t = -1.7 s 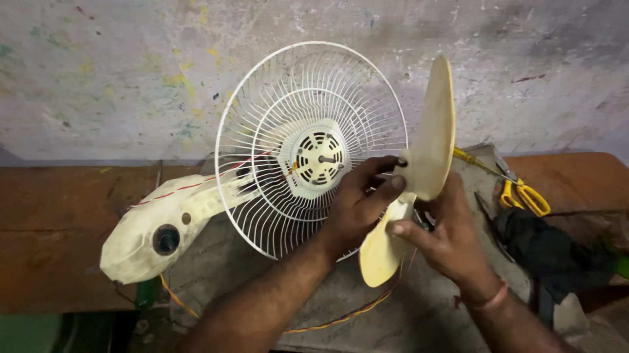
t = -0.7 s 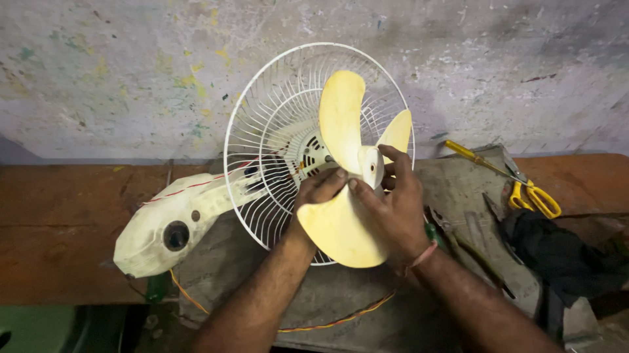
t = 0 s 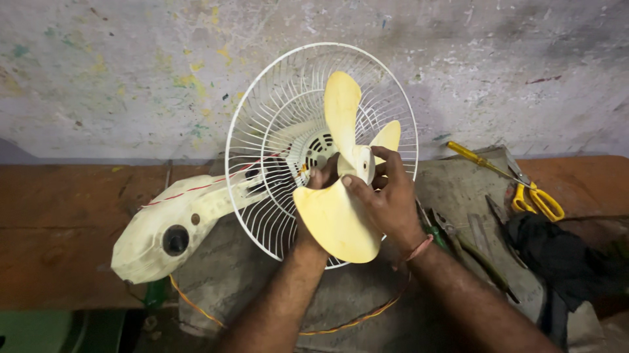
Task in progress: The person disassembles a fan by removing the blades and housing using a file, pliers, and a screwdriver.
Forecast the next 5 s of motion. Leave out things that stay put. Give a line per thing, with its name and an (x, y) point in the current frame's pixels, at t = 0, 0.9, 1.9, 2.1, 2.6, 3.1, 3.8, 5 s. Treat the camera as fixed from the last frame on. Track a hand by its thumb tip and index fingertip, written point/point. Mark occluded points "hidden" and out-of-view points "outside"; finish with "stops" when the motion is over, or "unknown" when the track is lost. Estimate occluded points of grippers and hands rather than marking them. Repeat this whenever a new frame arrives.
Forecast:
yellowish three-blade fan propeller: (356, 167) (419, 184) (410, 200) (409, 201) (406, 201) (410, 201) (408, 202) (404, 201)
left hand: (319, 174)/(345, 158) (346, 166)/(337, 164) (335, 170)/(339, 161) (341, 170)/(335, 161) (338, 170)/(336, 161) (343, 167)/(341, 160) (334, 165)/(336, 156) (333, 171)/(343, 160)
right hand: (348, 178)/(372, 149) (433, 199)/(429, 176) (425, 215)/(416, 194) (426, 214)/(414, 196) (424, 218)/(411, 197) (423, 219)/(412, 201) (421, 217)/(413, 193) (420, 218)/(414, 194)

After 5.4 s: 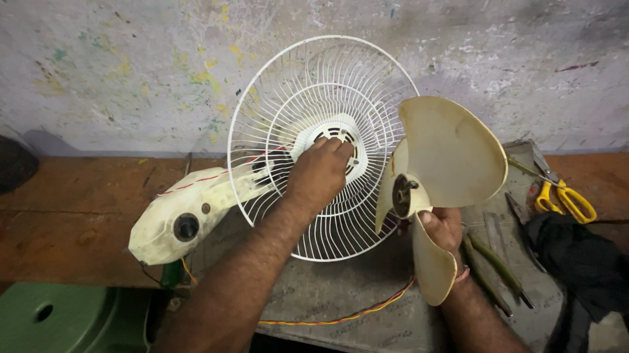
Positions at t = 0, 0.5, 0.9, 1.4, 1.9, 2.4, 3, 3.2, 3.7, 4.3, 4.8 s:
yellowish three-blade fan propeller: (411, 196) (411, 198) (415, 199) (424, 197) (418, 198) (424, 198) (419, 193) (422, 192) (434, 158) (412, 150) (413, 131)
white fan body with wire guard: (312, 159) (312, 159) (312, 159) (314, 160) (309, 158) (315, 158) (317, 158) (317, 165) (330, 192) (349, 201) (359, 189)
left hand: (339, 165)/(348, 151) (343, 166)/(345, 157) (199, 58)/(205, 69) (275, 162)/(278, 158) (275, 167)/(290, 154) (281, 166)/(294, 163) (290, 170)/(296, 167) (286, 181)/(295, 180) (342, 215)/(342, 225) (380, 236)/(373, 242) (417, 245)/(401, 233)
right hand: (425, 214)/(416, 194) (425, 215)/(419, 192) (430, 215)/(428, 183) (437, 208)/(433, 184) (439, 211)/(433, 190) (443, 208)/(435, 188) (437, 203)/(431, 181) (441, 200)/(434, 177) (447, 171)/(437, 147) (430, 158)/(409, 147) (428, 137)/(408, 127)

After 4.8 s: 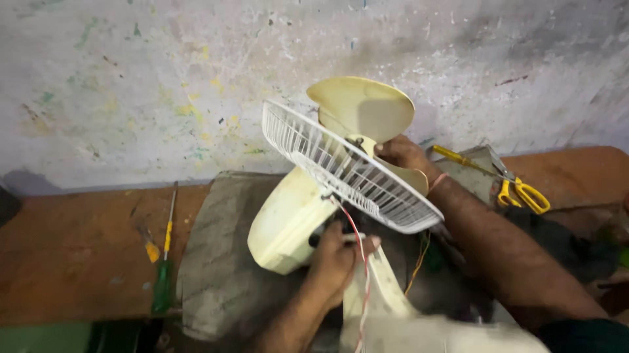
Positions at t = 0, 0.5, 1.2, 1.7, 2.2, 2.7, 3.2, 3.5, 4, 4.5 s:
yellowish three-blade fan propeller: (366, 145) (353, 161) (369, 148) (370, 151) (366, 152) (366, 151) (364, 148) (359, 146) (362, 148) (360, 140)
white fan body with wire guard: (322, 200) (335, 189) (338, 185) (331, 187) (330, 189) (331, 189) (331, 188) (328, 187) (329, 186) (338, 182)
left hand: (376, 244)/(363, 236) (386, 237)/(374, 227) (393, 242)/(379, 225) (393, 243)/(379, 219) (393, 245)/(378, 220) (394, 247)/(379, 220) (395, 247)/(379, 221) (395, 247)/(378, 222) (393, 247)/(376, 224) (403, 235)/(377, 209)
right hand: (379, 150)/(362, 142) (364, 159)/(345, 144) (377, 150)/(370, 142) (376, 157)/(369, 148) (378, 164)/(372, 154) (374, 164)/(367, 149) (366, 163)/(357, 145) (364, 170)/(354, 141) (367, 166)/(357, 143) (367, 163)/(356, 145)

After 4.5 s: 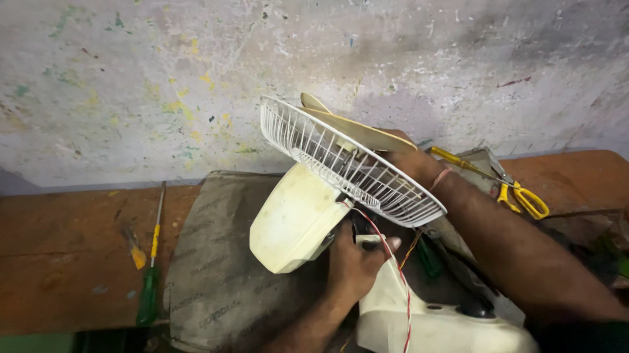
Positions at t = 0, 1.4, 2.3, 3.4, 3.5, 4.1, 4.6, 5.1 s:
yellowish three-blade fan propeller: (352, 140) (376, 137) (430, 94) (430, 112) (429, 112) (428, 114) (430, 121) (428, 125)
white fan body with wire guard: (330, 196) (337, 210) stops
left hand: (397, 243)/(369, 214) (367, 279)/(356, 247) (409, 146)/(419, 103) (426, 120)/(429, 93) (427, 111)/(430, 90) (418, 127)/(418, 98) (423, 121)/(421, 109) (420, 132)/(415, 112)
right hand: (359, 166)/(348, 146) (375, 142)/(369, 120) (467, 93)/(418, 86) (444, 104)/(425, 88) (450, 106)/(427, 83) (438, 111)/(427, 80) (441, 115)/(429, 89) (434, 122)/(423, 98)

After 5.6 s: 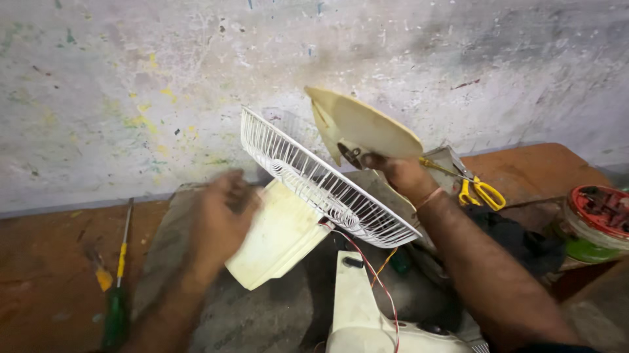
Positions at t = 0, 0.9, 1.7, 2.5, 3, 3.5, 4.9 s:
yellowish three-blade fan propeller: (362, 153) (343, 168) stops
white fan body with wire guard: (309, 210) (296, 210) (295, 210) (299, 210) (299, 211) (302, 212) (311, 214)
left hand: (262, 193)/(243, 172) (315, 250)/(257, 184) (316, 251)/(260, 183) (317, 249)/(262, 183) (316, 250)/(263, 181) (317, 250)/(263, 181) (318, 246)/(267, 183)
right hand: (366, 160)/(361, 142) (355, 176)/(349, 175) (352, 176)/(341, 159) (341, 191)/(327, 156) (341, 194)/(328, 159) (339, 193)/(327, 159) (338, 188)/(329, 162)

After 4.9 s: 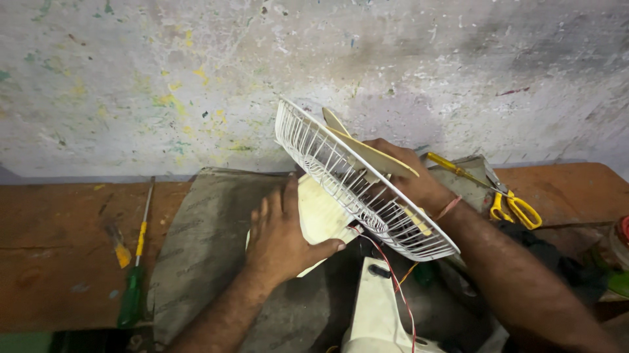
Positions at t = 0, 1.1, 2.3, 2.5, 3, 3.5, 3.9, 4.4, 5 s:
yellowish three-blade fan propeller: (368, 167) (500, 125) (502, 126) (492, 130) (480, 134) (433, 146) (377, 162) (373, 163) (367, 164)
left hand: (339, 247)/(290, 176) (311, 226)/(291, 178) (495, 118)/(514, 97) (482, 133)/(499, 99) (481, 118)/(487, 105) (298, 105)/(295, 103) (343, 243)/(293, 166) stops
right hand: (365, 186)/(357, 158) (468, 137)/(528, 92) (528, 126)/(505, 93) (514, 129)/(498, 91) (501, 133)/(481, 104) (433, 153)/(428, 133) (387, 183)/(378, 182) (395, 186)/(383, 180) (383, 181)/(372, 162)

